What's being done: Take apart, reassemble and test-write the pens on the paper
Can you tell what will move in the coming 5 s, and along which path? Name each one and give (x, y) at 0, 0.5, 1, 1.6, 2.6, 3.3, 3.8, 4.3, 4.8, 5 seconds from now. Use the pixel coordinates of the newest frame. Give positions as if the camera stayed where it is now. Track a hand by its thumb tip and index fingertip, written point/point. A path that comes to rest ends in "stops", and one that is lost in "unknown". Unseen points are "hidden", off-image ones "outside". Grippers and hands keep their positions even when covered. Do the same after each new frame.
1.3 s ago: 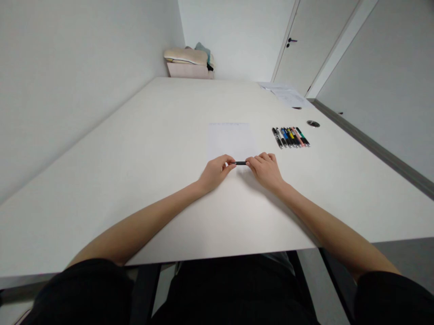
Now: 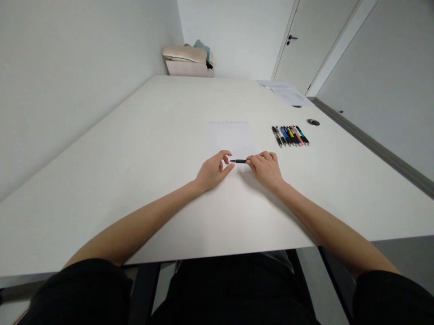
green pen barrel: (248, 162) (247, 162) (246, 163) (250, 161) (251, 160) (251, 161) (241, 170) (240, 170) (259, 167) (261, 166)
black rubber pen grip: (241, 162) (239, 163) (240, 164) (242, 160) (244, 159) (244, 160) (234, 171) (235, 170) (240, 170) (242, 169)
silver pen tip cone: (233, 161) (231, 163) (232, 164) (227, 160) (212, 165) (210, 166) hidden hidden hidden hidden
left hand: (231, 165)/(231, 159) (229, 161)/(228, 165) (231, 165)/(231, 164) (226, 160)/(225, 162) (208, 168)/(212, 167) (208, 169)/(212, 165) (224, 173)/(225, 168) (226, 172)/(227, 172) stops
right hand: (247, 162)/(247, 162) (245, 164)/(245, 161) (246, 163)/(247, 165) (248, 162)/(250, 160) (249, 161)/(251, 160) (250, 161)/(250, 161) (240, 172)/(242, 170) (241, 171)/(235, 167) (237, 173)/(236, 169) (239, 171)/(239, 169)

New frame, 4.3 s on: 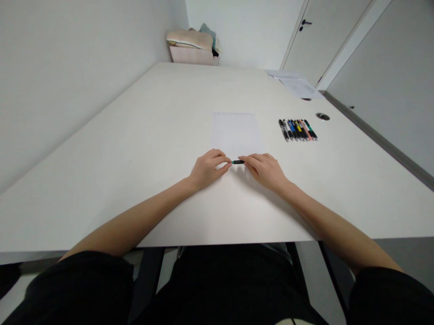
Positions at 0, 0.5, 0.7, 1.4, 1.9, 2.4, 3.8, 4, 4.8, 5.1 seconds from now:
green pen barrel: (244, 162) (264, 160) (266, 160) (271, 159) (274, 158) (274, 158) (265, 162) (267, 160) (280, 153) (279, 153)
black rubber pen grip: (239, 162) (244, 163) (247, 162) (251, 161) (255, 159) (255, 158) (246, 163) (250, 161) (265, 151) (263, 152)
thin ink refill: hidden (237, 163) (237, 163) (242, 161) (246, 160) (246, 158) (237, 163) (237, 159) (237, 157) (242, 158)
small metal spring: hidden hidden hidden (230, 161) (221, 159) (220, 160) hidden hidden hidden hidden
left hand: (230, 164)/(231, 164) (230, 165)/(231, 165) (229, 164)/(230, 164) (225, 161)/(225, 161) (215, 160)/(215, 160) (216, 160)/(215, 160) (229, 164)/(228, 164) (225, 160)/(225, 161) (225, 158)/(225, 159) (231, 159)/(230, 159)
right hand: (246, 164)/(239, 159) (241, 166)/(240, 161) (244, 164)/(243, 162) (248, 160)/(248, 161) (252, 159)/(251, 160) (252, 159)/(251, 159) (242, 165)/(242, 162) (245, 163)/(244, 159) (260, 153)/(258, 150) (259, 154)/(257, 150)

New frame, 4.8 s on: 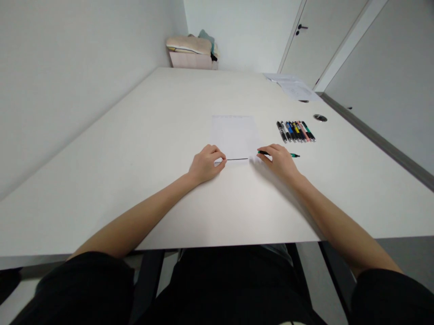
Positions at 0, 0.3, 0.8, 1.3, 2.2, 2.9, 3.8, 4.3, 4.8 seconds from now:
green pen barrel: (279, 154) (277, 155) (276, 154) (260, 165) (254, 164) (254, 161) (276, 148) (279, 150) (276, 157)
black rubber pen grip: (264, 153) (262, 154) (263, 152) (248, 165) (241, 163) (239, 162) (267, 158) (269, 167) (269, 167)
left hand: (224, 160)/(224, 161) (230, 160)/(229, 161) (227, 160)/(226, 161) (244, 168)/(240, 169) (237, 165)/(240, 161) (234, 163)/(236, 161) (261, 159)/(262, 159) (253, 154)/(253, 154) (195, 150)/(196, 152)
right hand: (258, 155)/(257, 152) (257, 155)/(256, 152) (257, 155)/(254, 151) (247, 168)/(239, 162) (249, 167)/(247, 163) (255, 163)/(252, 160) (277, 151)/(275, 149) (280, 153)/(277, 150) (277, 160)/(273, 158)

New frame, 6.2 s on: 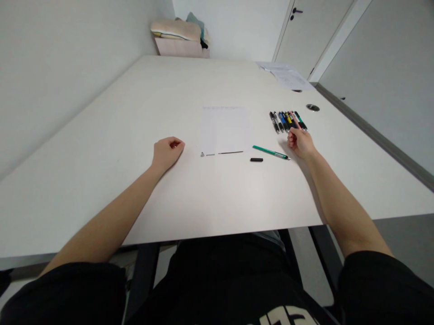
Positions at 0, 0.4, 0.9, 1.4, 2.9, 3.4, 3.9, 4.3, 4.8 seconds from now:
green pen barrel: (271, 153) (271, 153) (268, 151) (270, 150) (263, 142) (255, 148) (254, 149) (252, 150) (251, 154)
black rubber pen grip: (256, 160) (256, 160) (256, 160) (256, 160) (235, 151) (231, 145) (232, 146) (237, 149) (241, 153)
left hand: (183, 145)/(183, 146) (182, 145)/(183, 146) (183, 145)/(183, 147) (183, 145)/(184, 147) (228, 150)/(230, 147) (222, 146)/(223, 142) (223, 147)/(226, 143) (228, 152)/(230, 148) (233, 157)/(235, 153)
right hand: (288, 128)/(293, 135) (287, 129)/(289, 137) (267, 151)/(270, 150) (267, 150)/(270, 150) (263, 145)/(264, 145) (256, 152)/(256, 149) (256, 153)/(255, 150) (254, 153)/(253, 151) (250, 157)/(249, 154)

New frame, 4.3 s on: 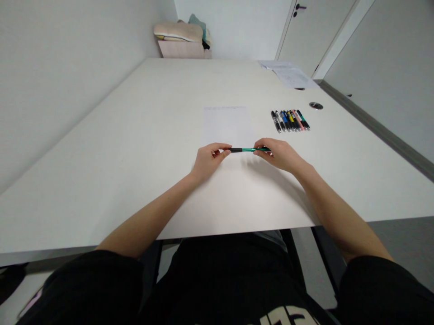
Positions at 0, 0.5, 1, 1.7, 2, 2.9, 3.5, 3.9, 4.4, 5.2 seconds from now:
green pen barrel: (253, 150) (252, 154) (261, 144) (265, 142) (266, 142) (252, 151) (252, 151) (252, 152) (253, 151) (255, 149)
black rubber pen grip: (236, 150) (241, 154) (252, 143) (255, 140) (256, 140) (242, 151) (242, 151) (241, 153) (242, 151) (246, 147)
thin ink refill: (232, 152) (232, 152) (232, 152) (231, 151) (226, 142) (233, 151) (233, 151) (233, 153) (233, 151) (235, 147)
left hand: (229, 152)/(231, 148) (234, 157)/(236, 153) (215, 150)/(217, 149) (220, 150)/(220, 151) (213, 143)/(214, 145) (230, 151)/(230, 150) (229, 151)/(231, 148) (231, 152)/(233, 151) (229, 149)/(230, 148) (209, 154)/(209, 154)
right hand: (255, 153)/(254, 151) (250, 157)/(250, 154) (261, 148)/(260, 145) (265, 145)/(265, 143) (265, 145)/(265, 142) (252, 154)/(252, 151) (252, 155)/(251, 152) (251, 155)/(251, 152) (252, 155)/(252, 152) (256, 152)/(255, 149)

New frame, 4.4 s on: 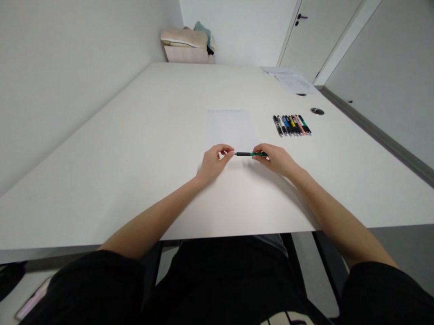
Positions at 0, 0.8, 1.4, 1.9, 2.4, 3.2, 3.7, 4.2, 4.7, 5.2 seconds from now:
small metal spring: hidden (215, 156) (223, 151) (227, 153) (231, 156) (231, 158) (232, 157) (238, 150) (236, 150) (233, 152)
silver pen tip cone: (206, 155) (206, 155) hidden hidden hidden hidden hidden (206, 152) (225, 152) (229, 152)
left hand: (232, 151)/(232, 151) (211, 156)/(211, 156) (218, 152)/(218, 153) (222, 153)/(222, 155) (227, 157)/(228, 158) (229, 159)/(229, 159) (228, 159)/(226, 153) (204, 157)/(209, 153) (226, 154)/(225, 152) (231, 155)/(229, 153)

